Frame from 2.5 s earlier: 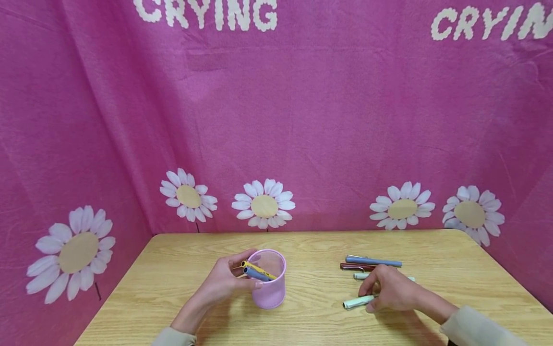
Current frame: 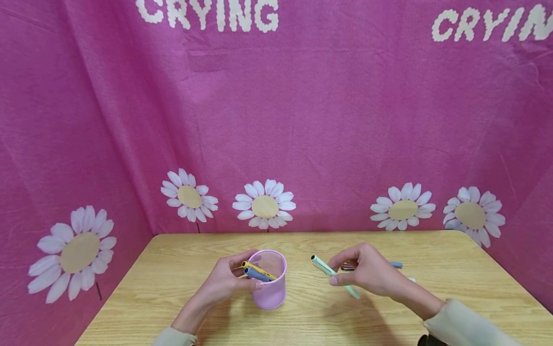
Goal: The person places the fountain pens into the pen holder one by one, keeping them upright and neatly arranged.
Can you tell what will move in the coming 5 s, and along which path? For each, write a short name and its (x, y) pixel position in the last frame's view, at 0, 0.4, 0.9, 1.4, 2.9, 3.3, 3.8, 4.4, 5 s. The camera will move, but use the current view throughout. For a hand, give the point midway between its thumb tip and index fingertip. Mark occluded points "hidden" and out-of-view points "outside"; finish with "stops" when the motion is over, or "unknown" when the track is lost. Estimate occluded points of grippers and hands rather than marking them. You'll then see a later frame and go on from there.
mint green fountain pen: (335, 277) (325, 273) (312, 265) (301, 255) (273, 245) (273, 249) (274, 253) (275, 255) (274, 260)
right hand: (329, 271) (320, 266) (308, 259) (298, 248) (272, 238) (273, 242) (274, 243) (275, 247) (275, 252)

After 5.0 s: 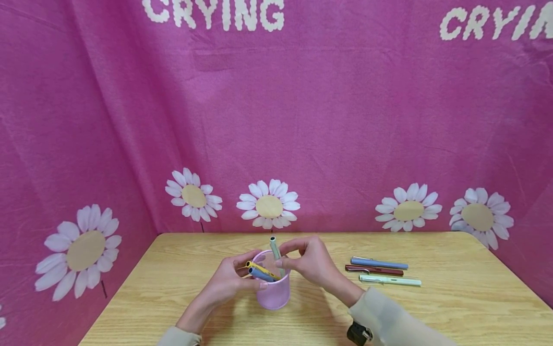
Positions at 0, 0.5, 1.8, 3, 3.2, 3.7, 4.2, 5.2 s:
mint green fountain pen: (390, 281) (390, 281) (390, 281) (390, 281) (390, 281) (390, 280) (389, 280) (385, 294)
right hand: (279, 253) (287, 256) (339, 266) (371, 281) (374, 281) (378, 280) (378, 278) (377, 293)

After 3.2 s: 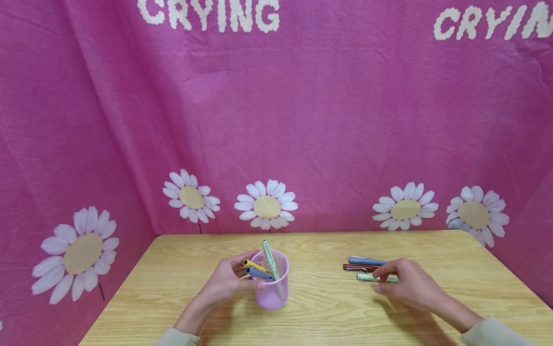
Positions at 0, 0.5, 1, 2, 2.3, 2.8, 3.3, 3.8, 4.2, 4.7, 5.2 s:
mint green fountain pen: (387, 279) (387, 278) (386, 278) (382, 292) (381, 293) (381, 292) (379, 296) (376, 291) (374, 288) (368, 287) (355, 285)
right hand: (372, 280) (376, 279) (376, 276) (375, 292) (373, 295) (373, 294) (370, 295) (366, 290) (364, 284) (360, 280) (347, 278)

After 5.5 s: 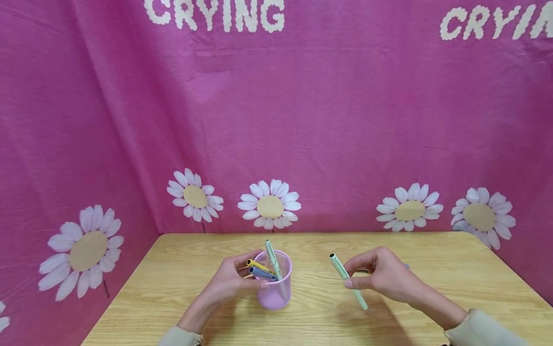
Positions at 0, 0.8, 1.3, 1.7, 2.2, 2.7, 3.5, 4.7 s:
mint green fountain pen: (349, 282) (311, 259) (292, 241) (282, 241) (276, 249) (276, 257) (275, 264) (276, 264)
right hand: (341, 274) (309, 252) (292, 236) (283, 234) (276, 242) (275, 250) (277, 260) (337, 265)

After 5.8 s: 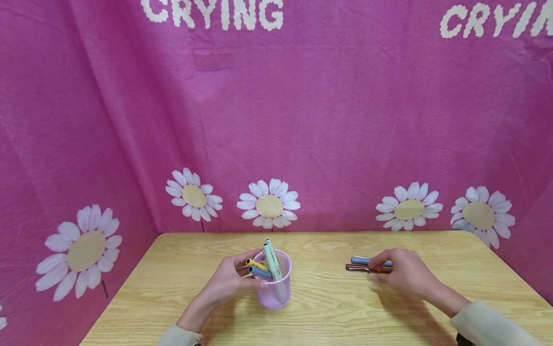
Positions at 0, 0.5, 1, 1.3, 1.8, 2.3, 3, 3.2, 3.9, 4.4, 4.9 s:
dark red fountain pen: (375, 269) (375, 269) (375, 270) (374, 272) (374, 278) (374, 282) (373, 287) (373, 287) (369, 290) (364, 287) (363, 283)
right hand: (368, 269) (366, 270) (366, 270) (364, 273) (365, 277) (368, 284) (368, 288) (366, 288) (362, 290) (356, 287) (355, 282)

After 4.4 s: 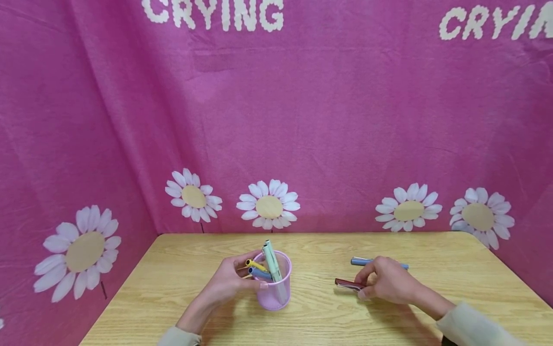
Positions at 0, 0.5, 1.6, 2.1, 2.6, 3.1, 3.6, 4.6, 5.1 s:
dark red fountain pen: (364, 288) (362, 284) (353, 281) (343, 278) (329, 272) (316, 265) (303, 255) (277, 243) (272, 252)
right hand: (356, 288) (355, 283) (343, 276) (335, 272) (323, 265) (313, 258) (300, 249) (276, 238) (272, 246)

